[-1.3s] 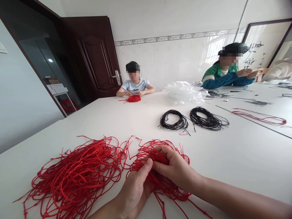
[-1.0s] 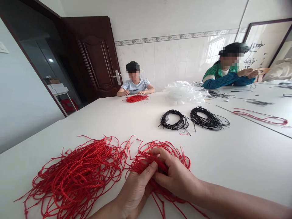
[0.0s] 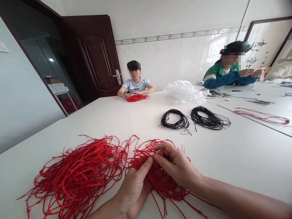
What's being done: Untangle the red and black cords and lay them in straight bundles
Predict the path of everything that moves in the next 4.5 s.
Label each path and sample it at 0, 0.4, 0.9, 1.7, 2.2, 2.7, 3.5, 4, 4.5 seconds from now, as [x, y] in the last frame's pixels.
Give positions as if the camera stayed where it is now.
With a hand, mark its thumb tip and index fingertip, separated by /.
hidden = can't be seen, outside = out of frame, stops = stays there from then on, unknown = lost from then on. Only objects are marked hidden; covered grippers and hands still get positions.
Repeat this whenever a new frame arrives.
bundle of red cords: [158, 171] [158, 171] [157, 172] [157, 172] [157, 172] [157, 172] [154, 164] [155, 161] [154, 161]
right hand: [156, 155]/[154, 153] [157, 159]/[153, 157] [158, 160]/[152, 158] [158, 160]/[152, 157] [158, 160]/[152, 158] [157, 160]/[153, 159] [156, 160]/[150, 158] stops

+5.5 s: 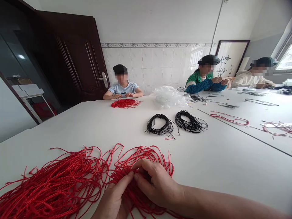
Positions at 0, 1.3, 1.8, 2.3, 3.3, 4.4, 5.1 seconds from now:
bundle of red cords: [138, 179] [138, 174] [136, 175] [137, 174] [137, 182] [138, 175] [139, 188]
right hand: [139, 177]/[133, 172] [139, 180]/[133, 169] [140, 176]/[137, 176] [141, 173]/[136, 171] [144, 165]/[141, 159] [142, 170]/[135, 165] [140, 166]/[141, 162]

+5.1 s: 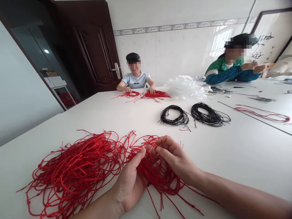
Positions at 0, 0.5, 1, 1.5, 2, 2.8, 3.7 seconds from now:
left hand: [146, 151]/[152, 145] [146, 154]/[156, 146] [147, 153]/[157, 149] [147, 157]/[156, 155] [145, 155]/[150, 160] [146, 160]/[157, 152] [147, 163]/[158, 155]
right hand: [156, 149]/[156, 146] [155, 158]/[152, 147] [157, 153]/[155, 146] [154, 162]/[151, 147] [152, 172]/[148, 153] [158, 167]/[150, 150] [151, 171]/[149, 151]

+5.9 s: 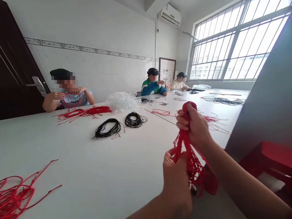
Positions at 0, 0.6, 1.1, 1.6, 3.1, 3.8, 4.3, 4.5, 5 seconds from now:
bundle of red cords: [188, 146] [174, 136] [161, 133] stops
single red cord: hidden hidden hidden hidden outside [57, 154] [79, 157] [74, 164] [70, 172]
right hand: [188, 103]/[187, 111] [161, 120]/[162, 121] [86, 205]/[84, 208] [80, 208]/[78, 218] [86, 205]/[80, 216] [93, 162]/[91, 170] [86, 170]/[86, 172] [97, 153]/[98, 159] [95, 171]/[89, 168]

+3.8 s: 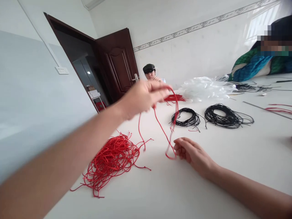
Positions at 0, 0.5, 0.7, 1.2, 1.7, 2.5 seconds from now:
single red cord: [164, 125] [170, 131] [163, 134] [159, 138] [164, 140] [165, 138]
left hand: [167, 94]/[171, 92] [162, 114]/[161, 109] [151, 126]/[150, 124] [150, 133]/[151, 132] [150, 134]/[151, 133] [147, 132]/[147, 130]
right hand: [179, 141]/[175, 146] [175, 145]/[172, 145] [181, 134]/[181, 140] [176, 148]/[171, 142] [183, 136]/[181, 137] [190, 130]/[189, 130]

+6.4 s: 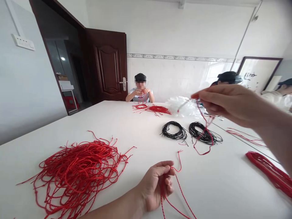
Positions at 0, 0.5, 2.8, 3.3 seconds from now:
single red cord: [172, 186] [172, 190] hidden [187, 192]
single red cord: [203, 127] [193, 182] hidden hidden
left hand: [169, 169]/[171, 163] [166, 159]/[174, 160] unknown
right hand: [201, 95]/[196, 100] [171, 157]/[171, 161] unknown

